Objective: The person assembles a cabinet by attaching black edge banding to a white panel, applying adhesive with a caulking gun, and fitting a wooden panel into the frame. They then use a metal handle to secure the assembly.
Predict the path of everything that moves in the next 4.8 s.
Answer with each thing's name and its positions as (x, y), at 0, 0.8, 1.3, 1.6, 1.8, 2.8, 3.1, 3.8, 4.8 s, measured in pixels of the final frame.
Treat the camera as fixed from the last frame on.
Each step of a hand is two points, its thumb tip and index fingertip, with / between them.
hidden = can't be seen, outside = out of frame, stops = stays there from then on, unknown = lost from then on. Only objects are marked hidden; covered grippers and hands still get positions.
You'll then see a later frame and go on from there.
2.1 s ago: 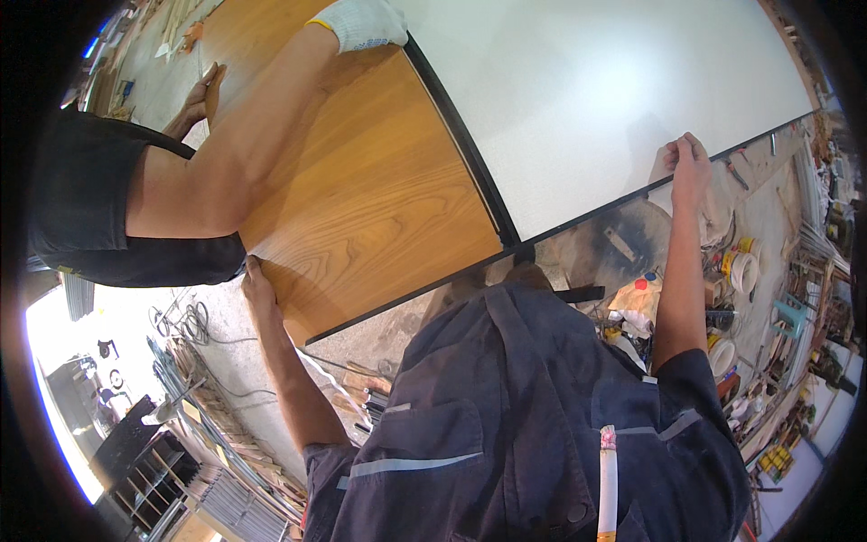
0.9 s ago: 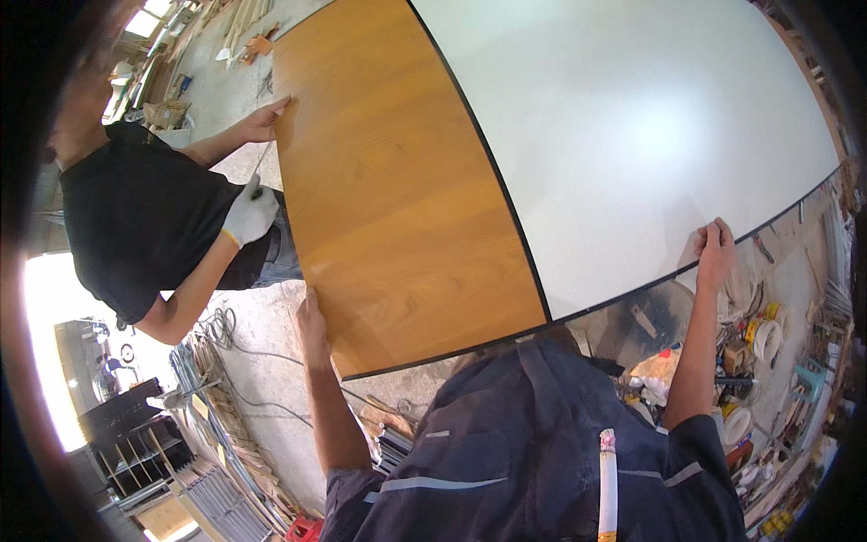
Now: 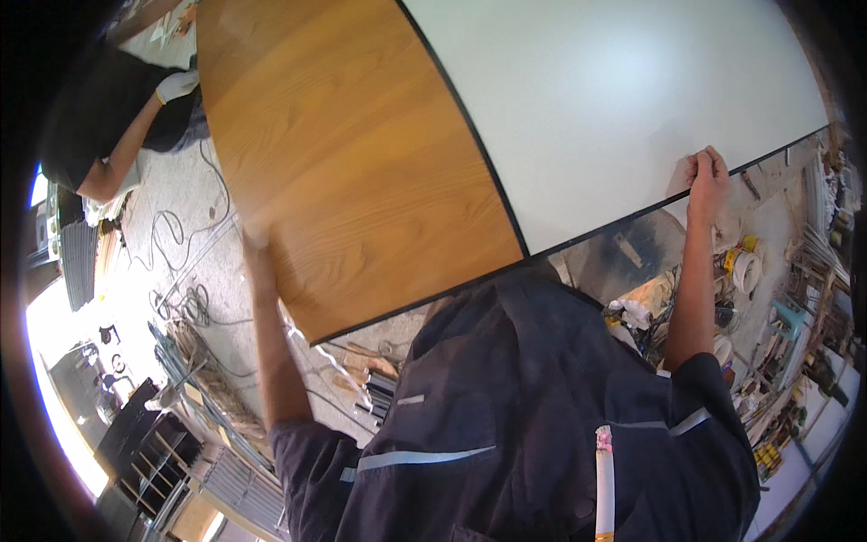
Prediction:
wood-grain panel: (352, 160) (347, 184) (327, 200) stops
left hand: (220, 255)/(228, 245) (260, 254)/(293, 233) (254, 265)/(287, 234) (243, 270)/(270, 239) (257, 254)/(286, 226) (241, 252)/(257, 229) (259, 234)/(276, 208) (262, 238)/(254, 210) (544, 186)/(515, 147)
right hand: (701, 150)/(700, 143) (713, 137)/(707, 137) (699, 186)/(689, 184) (656, 235)/(650, 230) (646, 244)/(640, 239) (605, 298)/(596, 297) (579, 281)/(575, 279) (544, 365)/(540, 361) (597, 370)/(592, 371)

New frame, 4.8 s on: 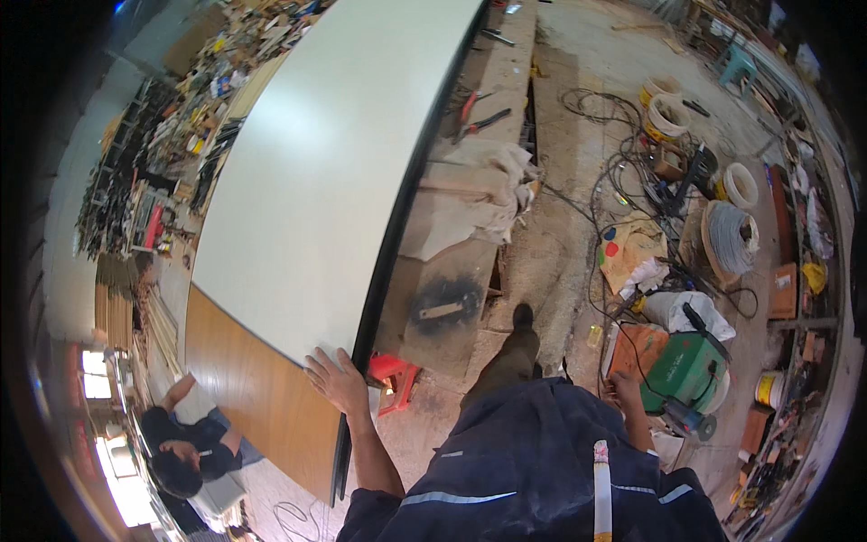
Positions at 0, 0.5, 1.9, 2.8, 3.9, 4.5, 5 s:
left hand: (340, 352)/(315, 350) (389, 208)/(364, 203) (447, 37)/(431, 42) outside outside outside outside
right hand: (613, 372)/(609, 378) (650, 313)/(644, 318) (669, 213)/(671, 218) (657, 103)/(657, 105) (641, 28)/(642, 28) outside outside

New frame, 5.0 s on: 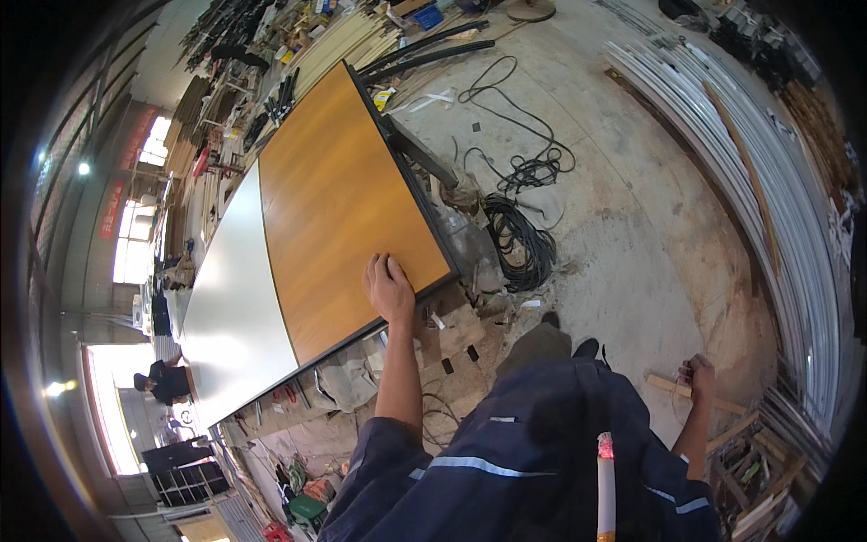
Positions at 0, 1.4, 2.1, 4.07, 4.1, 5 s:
left hand: (390, 260)/(384, 255) (443, 249)/(405, 264) (446, 240)/(404, 263) (445, 239)/(427, 254) (443, 237)/(425, 253) (344, 97)/(335, 111)
right hand: (691, 360)/(688, 361) (675, 162)/(674, 166) (656, 151)/(654, 154) (654, 139)/(653, 143) (654, 134)/(653, 139) (588, 50)/(589, 54)

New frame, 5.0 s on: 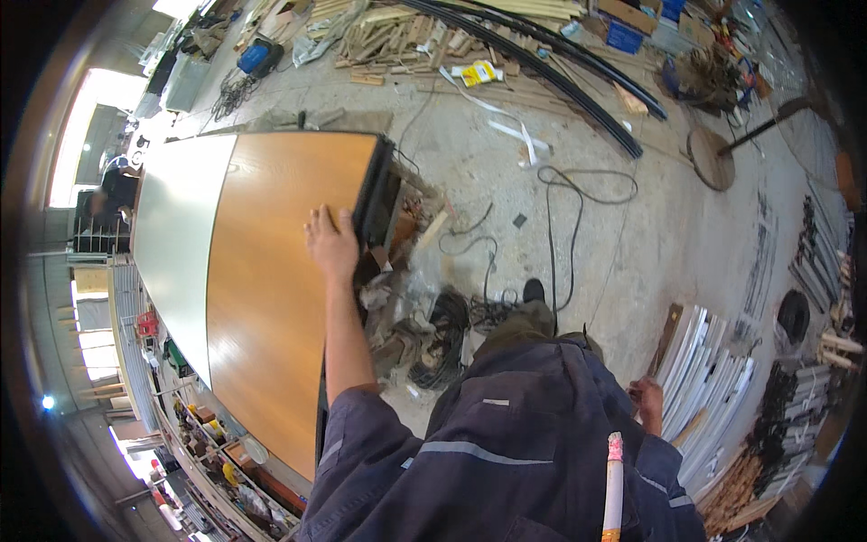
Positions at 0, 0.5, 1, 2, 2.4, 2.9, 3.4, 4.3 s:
bent metal handle tool with black grip: (301, 122) (301, 122) (301, 122) (300, 128) (276, 36) (288, 48) (319, 57) (412, 37)
left hand: (339, 214)/(323, 208) (324, 143)/(301, 148) (299, 144)/(283, 151) (302, 125)/(291, 126) (278, 37)/(269, 36) (298, 30)/(291, 26) (317, 58)/(316, 62) (370, 87)/(386, 95)
right hand: (640, 381)/(636, 382) (639, 213)/(636, 215) (558, 49)/(559, 52) (401, 30)/(404, 36) (341, 32)/(347, 38) (289, 49)/(291, 58) (316, 56)/(316, 61) (413, 38)/(416, 37)

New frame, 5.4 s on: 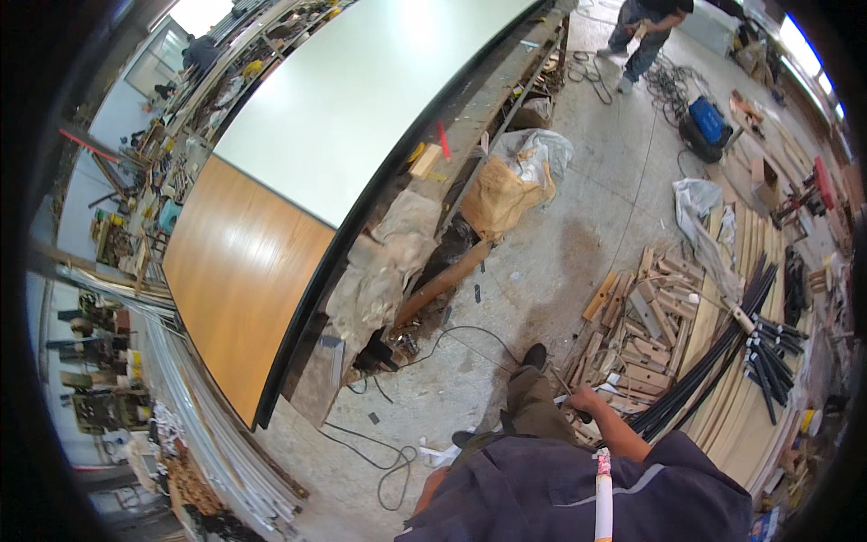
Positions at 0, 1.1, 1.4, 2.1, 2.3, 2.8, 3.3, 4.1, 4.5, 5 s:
bent metal handle tool with black grip: (568, 390) (344, 478) (280, 464) (271, 404) (279, 416) (200, 326) (185, 272) (221, 160) (232, 134) (243, 122)
left hand: (453, 464)/(449, 463) (396, 530)/(402, 529) (338, 517)/(345, 517) (238, 456)/(244, 458) (217, 428)/(223, 430) (209, 405)/(213, 407) (182, 308)/(186, 311) (208, 204)/(209, 210) (236, 131)/(236, 136) (253, 108)/(256, 114)
right hand: (564, 402)/(572, 404) (349, 483)/(350, 474) (287, 468)/(291, 461) (274, 421)/(280, 421) (278, 424)/(283, 427) (197, 338)/(204, 334) (180, 284)/(187, 279) (207, 176)/(216, 173) (217, 146)/(225, 147) (221, 135)/(230, 137)

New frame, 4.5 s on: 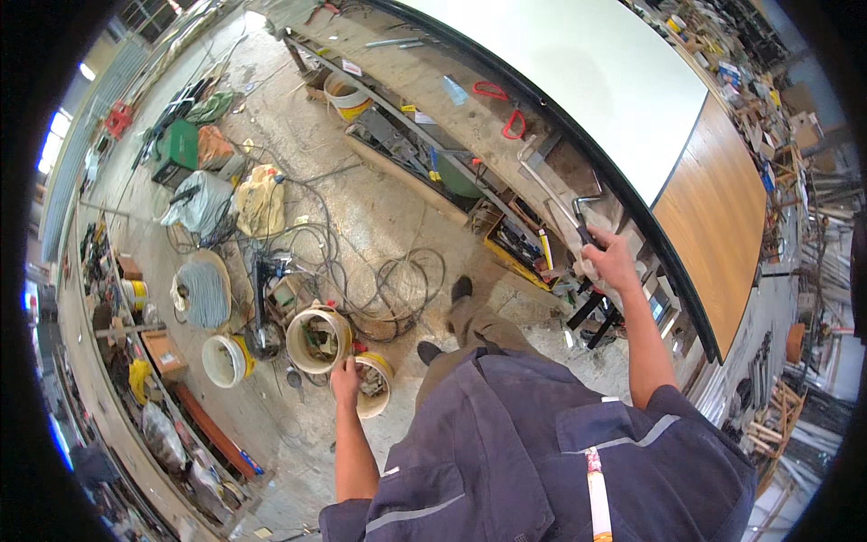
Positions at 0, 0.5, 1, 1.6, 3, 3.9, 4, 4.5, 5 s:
bent metal handle tool with black grip: (564, 209) (568, 136) (549, 120) (544, 89) (489, 75) (522, 39) (541, 40) (580, 166) (608, 200)
left hand: (353, 359)/(359, 366) (444, 201)/(446, 213) (528, 124)/(531, 141) (508, 144)/(517, 141) (439, 77)/(435, 78) outside/(487, 7) outside/(529, 13) (555, 228)/(578, 211) (623, 283)/(631, 277)
right hand: (583, 250)/(584, 231) (599, 203)/(597, 191) (538, 215)/(536, 209) (541, 135)/(531, 146) (534, 118)/(522, 120) (521, 127)/(515, 127) (521, 136)/(511, 135) (497, 349)/(497, 345) (484, 426)/(483, 420)

